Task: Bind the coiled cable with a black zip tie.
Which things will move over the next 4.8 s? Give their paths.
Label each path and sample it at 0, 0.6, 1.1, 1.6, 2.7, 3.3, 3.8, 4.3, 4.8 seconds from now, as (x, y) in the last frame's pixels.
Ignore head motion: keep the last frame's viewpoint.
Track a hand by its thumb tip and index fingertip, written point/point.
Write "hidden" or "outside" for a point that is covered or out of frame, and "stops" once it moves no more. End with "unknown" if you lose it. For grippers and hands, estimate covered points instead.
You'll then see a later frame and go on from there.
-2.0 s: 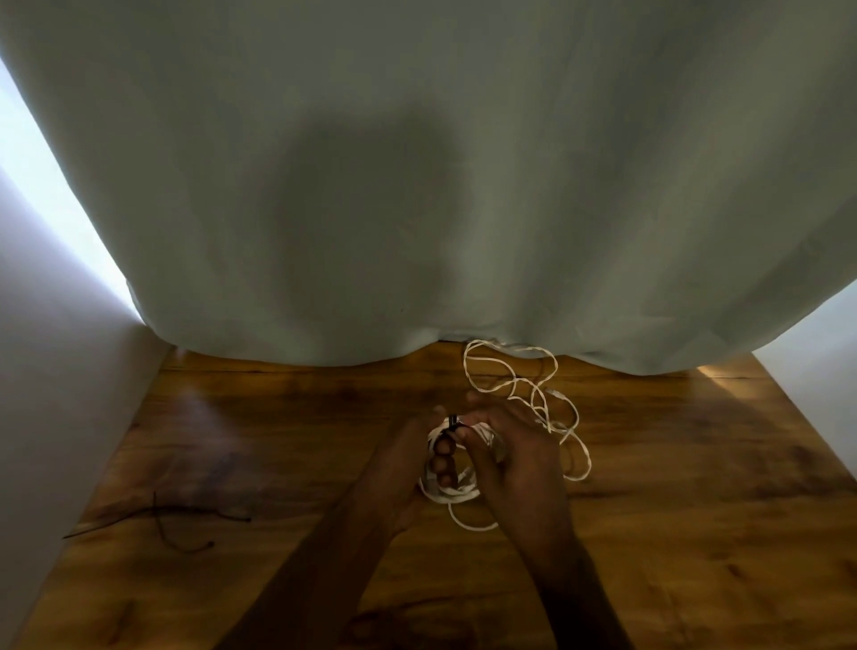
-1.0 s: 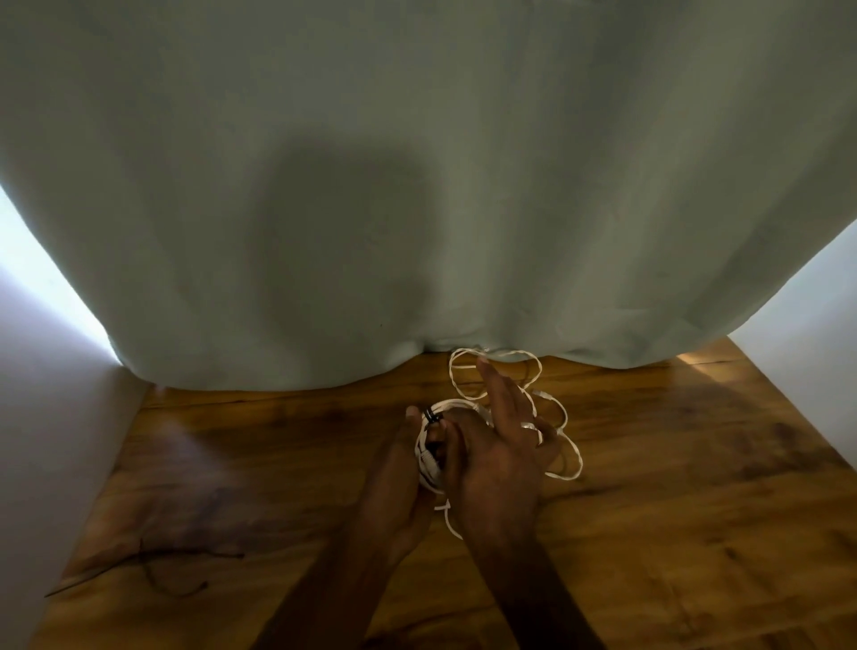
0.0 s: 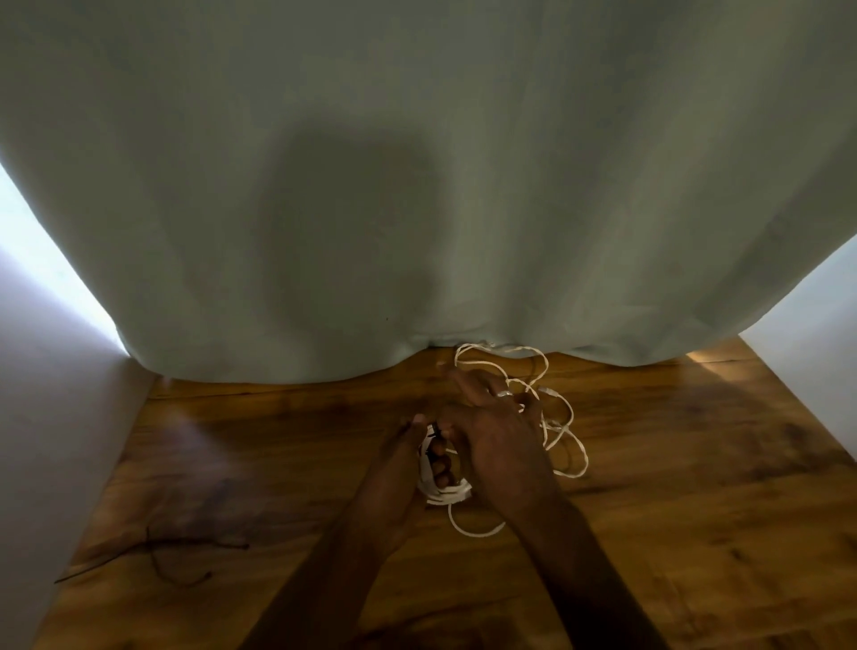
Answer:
coiled white cable: (441, 468) (458, 457) (458, 454) (461, 449) (453, 436) (444, 431) (448, 435) (450, 439) (449, 446)
black zip tie: (437, 429) (459, 417) (460, 418) (459, 416) (453, 402) (438, 396) (442, 398) (445, 402) (447, 406)
left hand: (427, 420)/(446, 432) (444, 430)/(458, 414) (447, 424)/(454, 399) (440, 417)/(458, 407) (446, 412)/(446, 396) (419, 412)/(422, 418) (427, 436)/(429, 418) (419, 435)/(422, 402) (419, 431)/(433, 394)
right hand: (454, 431)/(439, 435) (461, 426)/(465, 405) (472, 424)/(469, 409) (466, 428)/(468, 409) (460, 405)/(460, 396) (445, 394)/(444, 390) stops

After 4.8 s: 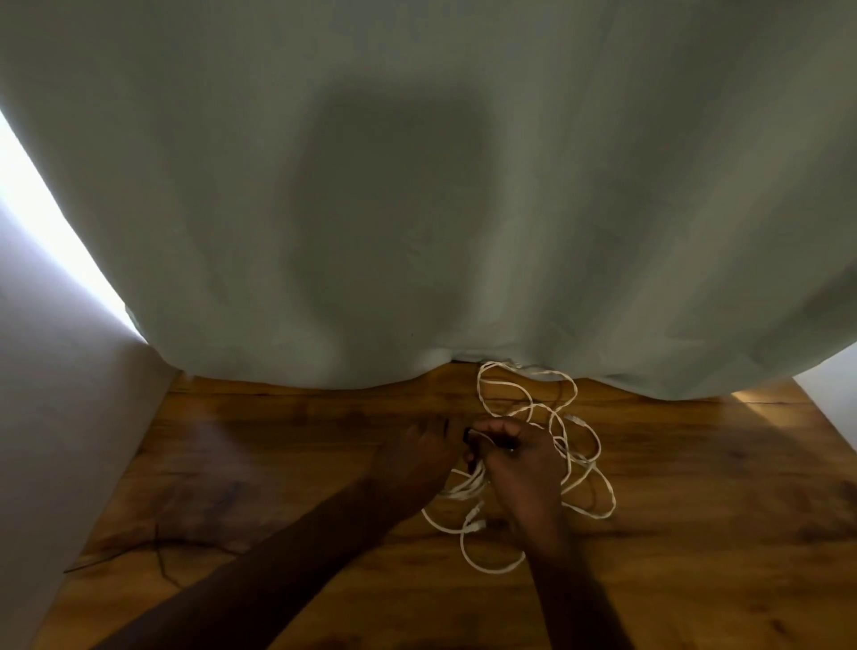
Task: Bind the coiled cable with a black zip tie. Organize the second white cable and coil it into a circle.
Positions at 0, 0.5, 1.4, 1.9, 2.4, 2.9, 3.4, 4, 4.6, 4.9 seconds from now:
coiled white cable: (467, 476) (440, 466) (263, 471) (236, 482) (216, 481) stops
black zip tie: (469, 436) (439, 439) (259, 450) (235, 463) stops
twisted white cable: (562, 433) (562, 433) (562, 433) (562, 433) (562, 433) (562, 433) (562, 433) (570, 449) (507, 374) (508, 353)
left hand: (437, 460)/(455, 422) (411, 433)/(418, 412) (200, 484)/(184, 507) (189, 483)/(167, 501) (255, 464)/(240, 485) (411, 485)/(393, 502) (442, 517)/(445, 512) (460, 513)/(465, 462) (497, 375)/(505, 418) (485, 313)/(533, 318)
right hand: (472, 430)/(470, 424) (447, 439)/(447, 427) (257, 451)/(271, 450) (236, 477)/(246, 475) (294, 467)/(289, 470) (468, 499)/(466, 500) (480, 562)/(482, 530) (508, 508)/(503, 502) (533, 380)/(526, 391) (517, 387)/(502, 406)

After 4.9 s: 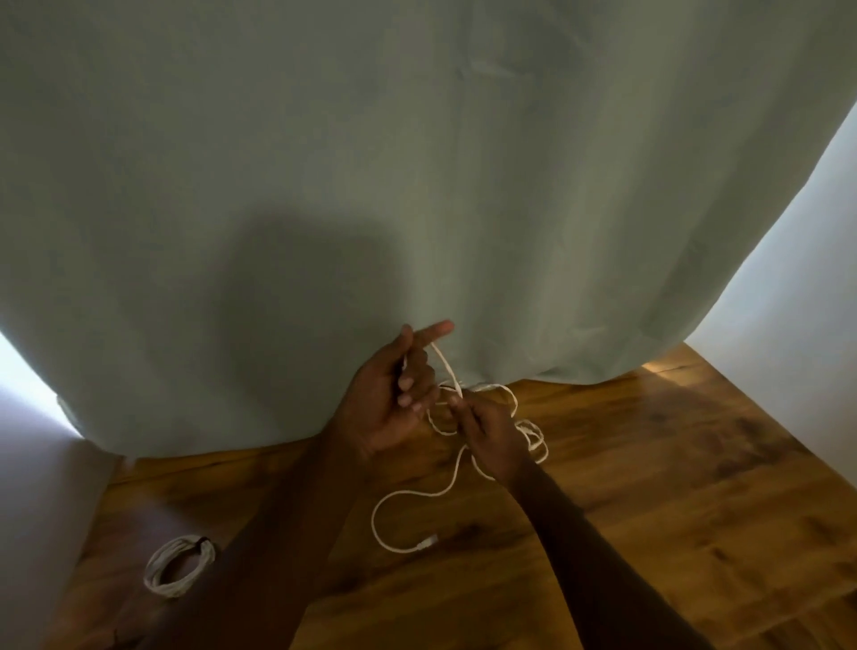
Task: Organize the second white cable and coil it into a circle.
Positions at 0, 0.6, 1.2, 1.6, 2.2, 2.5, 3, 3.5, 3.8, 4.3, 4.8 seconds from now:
twisted white cable: (447, 369) (414, 382) (472, 349) (462, 326) (489, 315) (485, 299) (472, 296) (464, 211) (505, 246) (464, 233) (506, 423)
left hand: (411, 332)/(453, 329) (389, 354)/(383, 354) (474, 329)/(469, 301) (433, 250)/(439, 251) (483, 323)/(478, 309) (485, 307)/(482, 312) (452, 261)/(460, 267) (423, 280)/(424, 280) (467, 331)/(463, 318) (437, 301)/(434, 307) (382, 344)/(388, 351)
right hand: (455, 393)/(446, 413) (488, 419)/(489, 414) (474, 309)/(477, 276) (481, 403)/(479, 404) (483, 253)/(470, 252) (464, 266)/(458, 263) (456, 386)/(455, 386) (493, 311)/(490, 320) (471, 284)/(475, 300) (489, 359)/(495, 389) (557, 424)/(561, 437)

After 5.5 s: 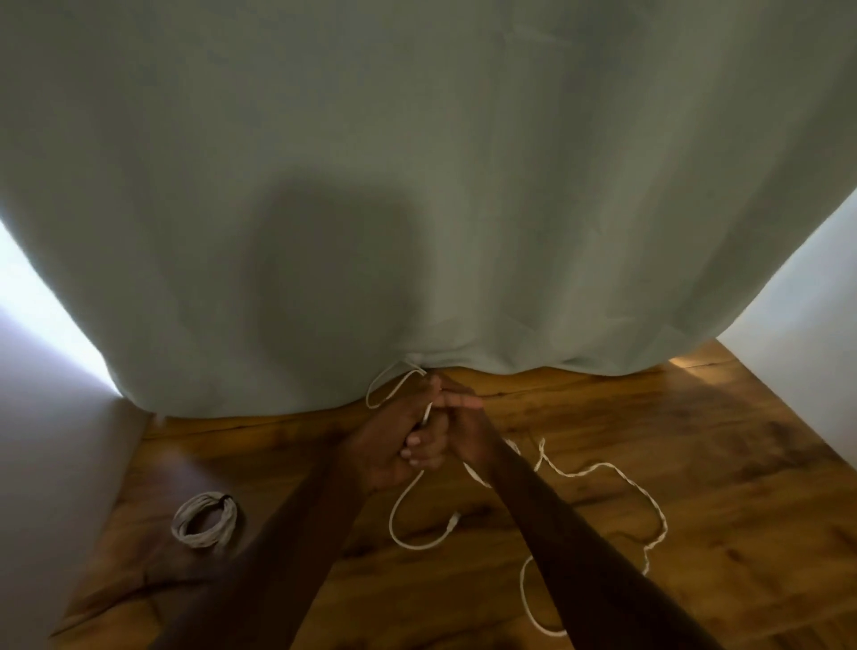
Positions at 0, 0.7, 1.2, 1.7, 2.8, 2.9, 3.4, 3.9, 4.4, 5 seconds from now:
twisted white cable: (603, 466) (396, 424) (385, 416) (392, 402) (387, 428) (387, 433) (414, 466) (409, 436) (400, 447) (409, 439)
left hand: (440, 382)/(477, 408) (379, 365)/(388, 373) (374, 383)/(375, 422) (370, 366)/(408, 382) (384, 385)/(400, 369) (386, 391)/(404, 380) (416, 444)/(407, 473) (386, 413)/(392, 450) (379, 414)/(382, 465) (380, 413)/(423, 432)
right hand: (427, 401)/(416, 402) (381, 423)/(377, 427) (377, 383)/(370, 404) (404, 373)/(380, 382) (398, 459)/(393, 464) (403, 469)/(392, 470) (404, 439)/(403, 439) (416, 428)/(397, 442) (416, 421)/(404, 466) (423, 419)/(407, 446)

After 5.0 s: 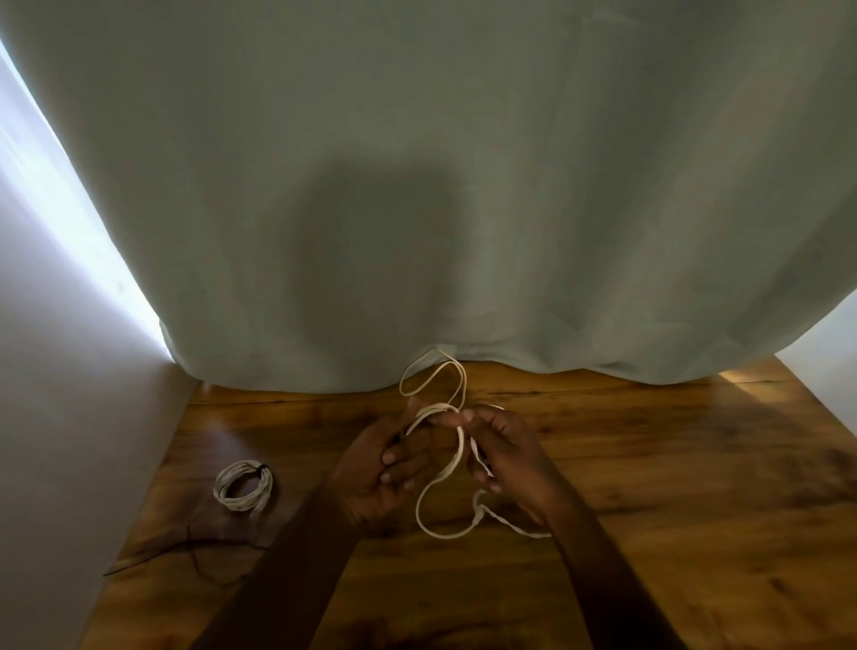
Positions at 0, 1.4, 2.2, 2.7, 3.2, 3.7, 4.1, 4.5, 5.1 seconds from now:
twisted white cable: (449, 429) (439, 401) (383, 444) (331, 430) (318, 449) (369, 423) (373, 393) (384, 381) (417, 352)
left hand: (421, 401)/(463, 423) (435, 393)/(446, 405) (362, 410)/(358, 444) (314, 412)/(319, 441) (304, 412)/(303, 457) (351, 391)/(391, 414) (334, 363)/(386, 368) (362, 349)/(392, 340) (425, 346)/(433, 324)
right hand: (463, 410)/(445, 435) (433, 425)/(434, 424) (399, 419)/(393, 445) (347, 415)/(339, 443) (339, 419)/(323, 456) (403, 413)/(387, 441) (428, 427)/(413, 441) (425, 428)/(412, 410) (426, 439)/(423, 418)

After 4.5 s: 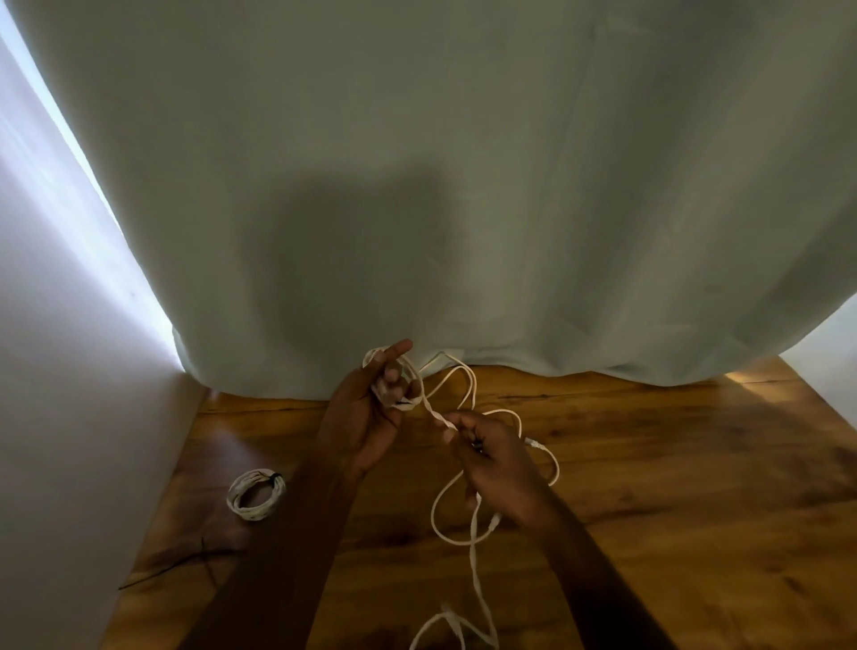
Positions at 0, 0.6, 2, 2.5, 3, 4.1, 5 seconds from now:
twisted white cable: (406, 386) (437, 356) (482, 401) (465, 380) (469, 402) (465, 384) (464, 386)
left hand: (384, 355)/(412, 345) (445, 350)/(452, 329) (457, 363)/(458, 398) (440, 351)/(471, 360) (460, 378)/(494, 400) (437, 349)/(484, 361) (471, 384)/(485, 381)
right hand: (448, 433)/(434, 416) (448, 444)/(443, 423) (491, 366)/(483, 396) (482, 391)/(470, 420) (495, 370)/(490, 392) (481, 398)/(473, 413) (476, 424)/(466, 428)

